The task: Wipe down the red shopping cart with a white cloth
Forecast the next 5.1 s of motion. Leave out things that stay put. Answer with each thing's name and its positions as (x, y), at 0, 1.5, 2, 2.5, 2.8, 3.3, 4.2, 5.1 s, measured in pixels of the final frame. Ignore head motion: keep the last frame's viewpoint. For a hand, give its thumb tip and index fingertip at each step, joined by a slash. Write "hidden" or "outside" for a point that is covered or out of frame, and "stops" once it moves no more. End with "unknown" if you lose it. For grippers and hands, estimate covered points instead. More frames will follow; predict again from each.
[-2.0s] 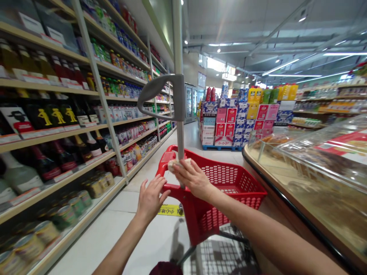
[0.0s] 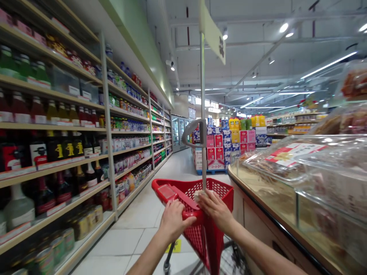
red shopping cart: (198, 210) (186, 216) (184, 216) (185, 217) (186, 216) (188, 216) stops
white cloth: (199, 196) (206, 202) (185, 195) (197, 200) (175, 195) (170, 197) stops
left hand: (194, 219)/(187, 212) (207, 197)/(209, 197) (184, 204)/(188, 192) (191, 206)/(196, 194) (180, 205)/(185, 193) (167, 203)/(171, 194) (171, 205)/(175, 196) (178, 204)/(183, 194)
right hand: (207, 214)/(197, 206) (208, 199)/(207, 184) (207, 198)/(205, 188) (210, 201)/(207, 194) (208, 199)/(206, 203) (212, 201)/(208, 201) (215, 201)/(209, 200) (215, 201)/(210, 199)

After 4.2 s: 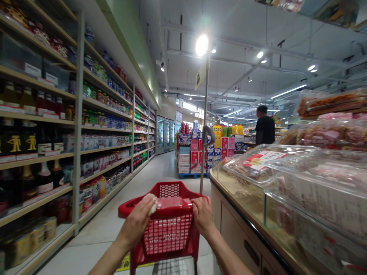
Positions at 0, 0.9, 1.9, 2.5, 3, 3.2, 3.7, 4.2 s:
white cloth: (151, 202) (150, 203) (166, 203) (168, 204) (163, 202) (167, 203) (169, 202) (144, 207)
left hand: (147, 212)/(154, 201) (156, 210)/(162, 199) (164, 212)/(173, 201) (166, 213)/(174, 201) (163, 211)/(172, 200) (165, 211)/(173, 201) (168, 212)/(176, 202) (148, 215)/(157, 202)

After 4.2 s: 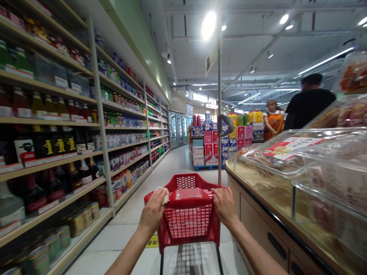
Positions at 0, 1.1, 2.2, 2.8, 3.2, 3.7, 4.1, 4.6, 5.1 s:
white cloth: (163, 196) (174, 195) (155, 193) (175, 192) (186, 191) (194, 189) (184, 194) (204, 197) (200, 192)
left hand: (167, 203)/(174, 191) (165, 204)/(173, 191) (160, 202)/(166, 189) (175, 201)/(183, 190) (186, 197)/(194, 189) (194, 196)/(199, 183) (184, 210)/(181, 186) (186, 208)/(182, 190) (183, 206)/(180, 190)
right hand: (215, 194)/(210, 190) (216, 194)/(210, 190) (215, 194)/(210, 190) (215, 194)/(210, 190) (216, 194)/(210, 190) (214, 192)/(209, 186) (184, 199)/(183, 190) (208, 198)/(202, 189) (207, 196)/(198, 188)

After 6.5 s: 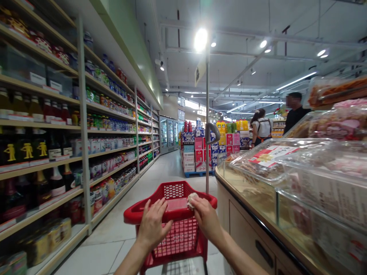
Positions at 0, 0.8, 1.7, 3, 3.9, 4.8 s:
red shopping cart: (171, 220) (175, 220) (175, 221) (177, 217) (177, 190) (181, 184)
white cloth: (192, 201) (195, 198) (195, 199) (198, 197) (193, 181) (205, 177)
left hand: (170, 220)/(170, 203) (173, 218)/(172, 202) (174, 219)/(173, 202) (175, 216)/(175, 200) (176, 194)/(176, 183) (181, 189)/(181, 180)
right hand: (201, 207)/(193, 201) (202, 207)/(193, 198) (200, 208)/(192, 200) (204, 203)/(197, 195) (196, 185)/(192, 182) (207, 180)/(203, 177)

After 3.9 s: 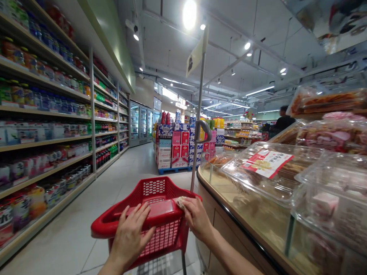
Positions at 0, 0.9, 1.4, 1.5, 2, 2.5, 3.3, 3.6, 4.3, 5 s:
red shopping cart: (154, 218) (160, 207) (159, 209) (158, 210) (156, 205) (161, 201) (159, 211) (158, 209) (158, 213) (159, 213)
white cloth: (181, 202) (195, 190) (183, 194) (173, 194) (178, 196) (152, 198) (168, 202) (153, 203) (147, 207) (162, 205)
left hand: (152, 226)/(152, 207) (160, 214)/(159, 198) (161, 216)/(161, 200) (161, 215)/(161, 200) (175, 206)/(176, 190) (150, 208)/(156, 198) (162, 214)/(167, 204) (153, 216)/(159, 205) (149, 217)/(156, 206) (157, 217)/(166, 206)
right hand: (185, 209)/(179, 203) (197, 195)/(191, 190) (186, 200)/(179, 195) (176, 204)/(170, 198) (180, 188)/(178, 179) (183, 191)/(183, 179) (188, 197)/(188, 184) (186, 199)/(185, 185) (188, 200)/(187, 187) (189, 196)/(188, 184)

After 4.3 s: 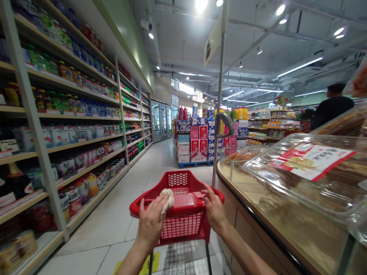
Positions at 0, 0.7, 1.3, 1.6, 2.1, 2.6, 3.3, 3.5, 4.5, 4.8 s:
red shopping cart: (178, 206) (179, 206) (176, 205) (175, 206) (173, 208) (175, 210) (174, 211) (174, 212) (173, 215) (168, 212)
white cloth: (167, 199) (181, 199) (194, 182) (184, 195) (176, 202) (184, 203) (186, 199) (209, 194) (198, 194) (182, 205)
left hand: (169, 210)/(175, 200) (176, 210)/(184, 200) (194, 198)/(189, 179) (173, 206)/(171, 195) (173, 211)/(171, 198) (175, 212)/(173, 199) unknown
right hand: (206, 197)/(205, 183) (208, 193)/(207, 181) (195, 191)/(196, 175) (192, 201)/(184, 191) (185, 213)/(175, 201) (191, 209)/(183, 194) (190, 209)/(182, 201) (207, 201)/(200, 195) (202, 197)/(196, 190) (190, 210)/(182, 204)

